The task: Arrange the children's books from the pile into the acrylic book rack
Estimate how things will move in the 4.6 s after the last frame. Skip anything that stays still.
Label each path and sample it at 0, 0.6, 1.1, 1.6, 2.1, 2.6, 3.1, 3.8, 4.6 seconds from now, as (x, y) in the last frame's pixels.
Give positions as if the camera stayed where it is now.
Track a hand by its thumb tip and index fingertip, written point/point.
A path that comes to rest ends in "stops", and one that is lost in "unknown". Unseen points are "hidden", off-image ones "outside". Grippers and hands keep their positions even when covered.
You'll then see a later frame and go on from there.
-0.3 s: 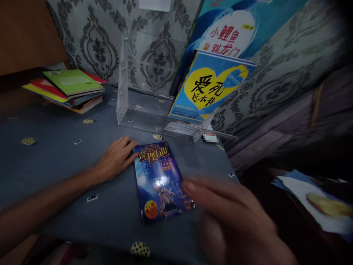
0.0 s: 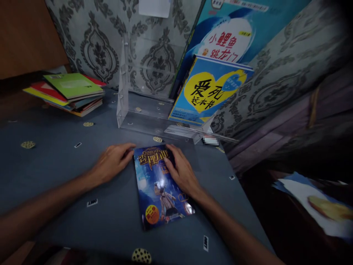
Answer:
dark blue book with gold title: (160, 182) (160, 178) (163, 179) (163, 180) (183, 163) (192, 144) (208, 106) (213, 102) (208, 104)
left hand: (133, 151)/(136, 147) (139, 149)/(140, 146) (155, 148)/(151, 153) (154, 156)/(156, 155) (175, 158)/(171, 157) (183, 139)/(178, 140) (189, 110)/(185, 111) (190, 106)/(187, 103) (188, 98)/(181, 108)
right hand: (165, 157)/(163, 143) (171, 159)/(171, 145) (179, 149)/(172, 148) (181, 151)/(176, 152) (202, 141)/(201, 144) (215, 121)/(209, 124) (249, 86)/(236, 86) (269, 75)/(245, 70) (253, 84)/(227, 83)

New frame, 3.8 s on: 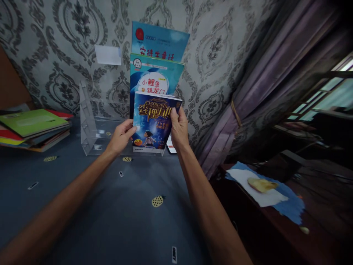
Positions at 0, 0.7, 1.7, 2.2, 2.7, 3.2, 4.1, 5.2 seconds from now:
dark blue book with gold title: (154, 124) (153, 125) (100, 202) (106, 202) (104, 201) (108, 199) (115, 195) (115, 200)
white book with gray lines: (148, 150) (148, 150) (149, 133) stops
left hand: (139, 128)/(140, 126) (137, 123)/(136, 130) (119, 174)/(108, 182) (133, 194)/(143, 185) (117, 236)/(138, 219) (105, 224)/(110, 189) (106, 186)/(104, 184) (107, 191)/(106, 185)
right hand: (173, 107)/(166, 103) (172, 110)/(163, 109) (154, 119)/(153, 119) (150, 122)/(150, 124) (136, 164)/(132, 163) (133, 212)/(133, 187) (145, 200)/(136, 192) (122, 250)/(121, 230)

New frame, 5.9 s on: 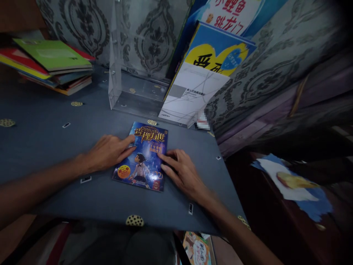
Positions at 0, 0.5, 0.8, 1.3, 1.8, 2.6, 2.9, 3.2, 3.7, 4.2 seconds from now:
dark blue book with gold title: (143, 155) (143, 154) (143, 154) (145, 152) (155, 140) (179, 121) (182, 130) (182, 140) stops
left hand: (133, 148)/(131, 145) (134, 145)/(133, 138) (134, 143)/(138, 133) (143, 138)/(146, 136) (148, 128)/(152, 121) (168, 96)/(171, 105) (171, 118)/(172, 120) (160, 139)/(165, 133) (157, 142)/(165, 133) (159, 141)/(167, 132)
right hand: (161, 164)/(156, 153) (158, 149)/(161, 132) (150, 186)/(160, 148) (153, 185)/(165, 146) (173, 151)/(172, 138) (196, 136)/(197, 124) (196, 143)/(194, 137) (197, 149)/(192, 140) (196, 150)/(193, 143) (196, 150)/(193, 146)

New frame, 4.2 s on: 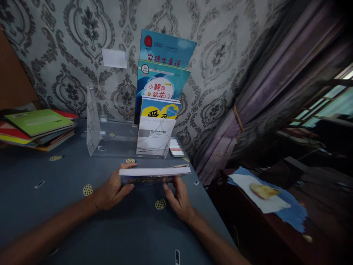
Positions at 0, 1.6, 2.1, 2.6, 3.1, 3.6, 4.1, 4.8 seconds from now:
dark blue book with gold title: (153, 177) (151, 155) (157, 128) (158, 127) (155, 133) (155, 134) (155, 139) (155, 139)
left hand: (130, 183)/(138, 170) (136, 163)/(134, 153) unknown
right hand: (164, 183)/(162, 179) (164, 164)/(161, 156) (171, 139)/(170, 130) (169, 136)/(169, 130) (168, 140)/(169, 135) (166, 142)/(167, 137) stops

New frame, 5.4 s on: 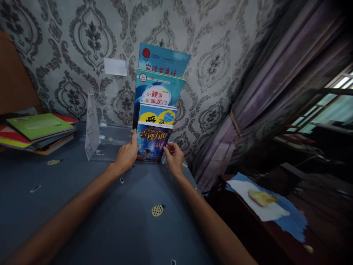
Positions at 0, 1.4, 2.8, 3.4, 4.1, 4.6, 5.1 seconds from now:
left hand: (138, 147)/(135, 129) (137, 149)/(136, 127) (136, 142)/(134, 134) (137, 142)/(133, 134) (136, 145)/(132, 135) (104, 162)/(107, 153) (102, 168)/(107, 164)
right hand: (164, 147)/(165, 145) (164, 142)/(166, 143) (165, 141)/(166, 143) (166, 141)/(166, 143) (165, 141)/(166, 141) (165, 154)/(167, 148) (163, 162)/(166, 158)

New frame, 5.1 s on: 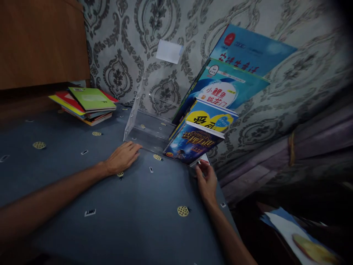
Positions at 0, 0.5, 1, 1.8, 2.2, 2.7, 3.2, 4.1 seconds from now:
lime green book: (92, 99) (92, 99) (92, 99) (92, 99) (92, 99) (92, 99) (93, 97) (93, 111)
left hand: (138, 153)/(142, 150) (166, 151)/(165, 148) (167, 151)/(167, 148) (166, 151)/(167, 149) (172, 146)/(169, 143) (165, 142)/(164, 138) (104, 111)/(91, 104) (83, 123)/(89, 120)
right hand: (197, 166)/(198, 162) (197, 163)/(200, 154) (196, 165)/(200, 154) (196, 167)/(198, 155) (207, 156)/(207, 148) (205, 160)/(212, 153) (198, 176)/(203, 168) (194, 177)/(194, 172)

